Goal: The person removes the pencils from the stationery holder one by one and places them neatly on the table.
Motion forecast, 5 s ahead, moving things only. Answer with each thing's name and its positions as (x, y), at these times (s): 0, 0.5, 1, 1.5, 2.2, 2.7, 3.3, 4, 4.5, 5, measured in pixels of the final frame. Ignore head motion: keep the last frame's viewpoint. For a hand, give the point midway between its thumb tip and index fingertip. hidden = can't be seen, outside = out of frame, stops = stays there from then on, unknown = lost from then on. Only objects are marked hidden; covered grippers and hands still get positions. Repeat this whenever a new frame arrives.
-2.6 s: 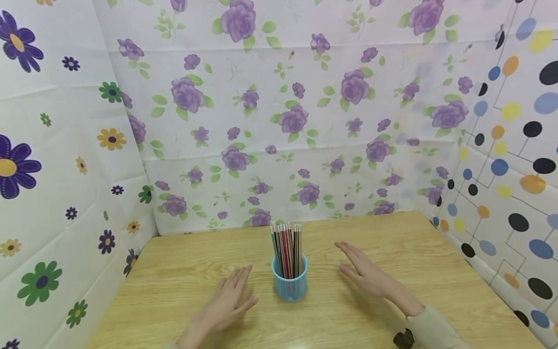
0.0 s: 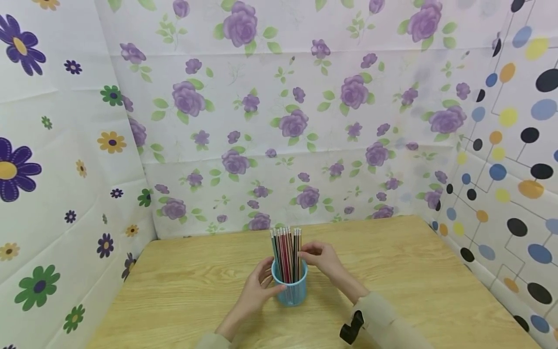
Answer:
yellow pencil: (299, 260) (300, 259) (303, 249) (312, 241) (327, 241) (324, 264) (326, 274) (328, 285) stops
right hand: (295, 249) (296, 246) (301, 234) (313, 227) (322, 232) (320, 244) (320, 255) (319, 269) stops

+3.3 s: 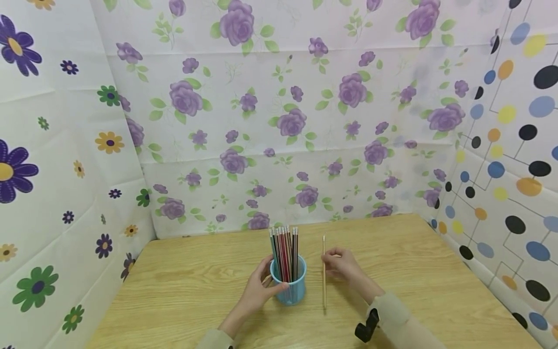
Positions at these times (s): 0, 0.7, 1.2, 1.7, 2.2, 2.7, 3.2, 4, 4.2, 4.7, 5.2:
yellow pencil: (324, 273) (326, 284) stops
right hand: (319, 254) (318, 267) (319, 269) (320, 270) (319, 264) (312, 255) (304, 248) (292, 247) (290, 248) (292, 246) (297, 239)

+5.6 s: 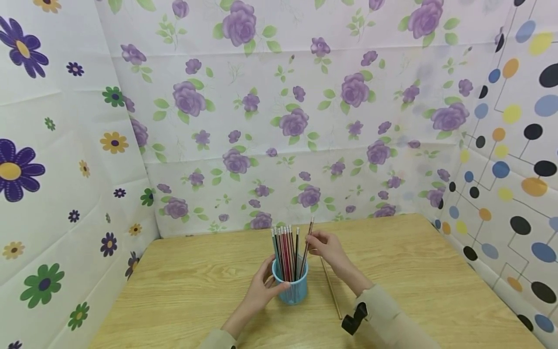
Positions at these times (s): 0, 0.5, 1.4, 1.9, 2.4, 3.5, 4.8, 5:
red striped pencil: (306, 251) (309, 245) (322, 244) (327, 252) (330, 261) (336, 276) (338, 285) (338, 285)
right hand: (303, 235) (308, 229) (319, 226) (322, 234) (324, 241) (326, 253) (327, 264) (328, 265)

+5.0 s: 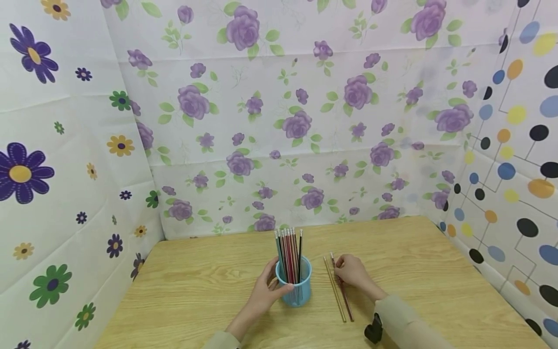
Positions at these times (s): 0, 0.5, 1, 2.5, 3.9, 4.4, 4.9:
right hand: (331, 267) (332, 266) (333, 256) (306, 249) (298, 244) (300, 241) (303, 236)

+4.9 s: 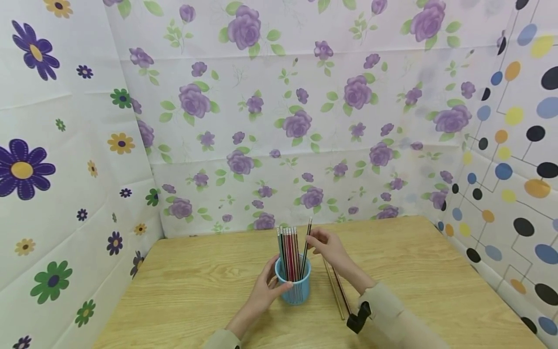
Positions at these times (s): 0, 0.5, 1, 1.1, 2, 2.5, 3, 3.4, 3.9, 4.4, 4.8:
black striped pencil: (306, 252) (309, 247) (316, 244) (317, 243) (330, 234) (333, 242) (335, 249) (338, 253) (340, 259) (342, 266) (344, 270)
right hand: (303, 235) (308, 230) (315, 227) (317, 227) (331, 218) (332, 223) (333, 230) (335, 234) (334, 239) (335, 244) (336, 248)

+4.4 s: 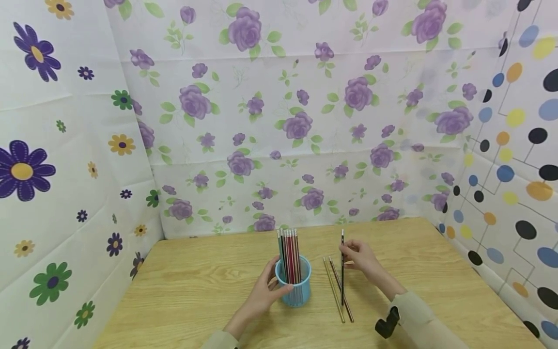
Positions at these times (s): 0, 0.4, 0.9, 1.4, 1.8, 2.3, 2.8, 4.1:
black striped pencil: (343, 268) (344, 272) (346, 278) (347, 282) (347, 284) (347, 286) stops
right hand: (335, 246) (336, 249) (335, 256) (334, 260) (335, 263) (335, 265) (335, 266) (322, 249)

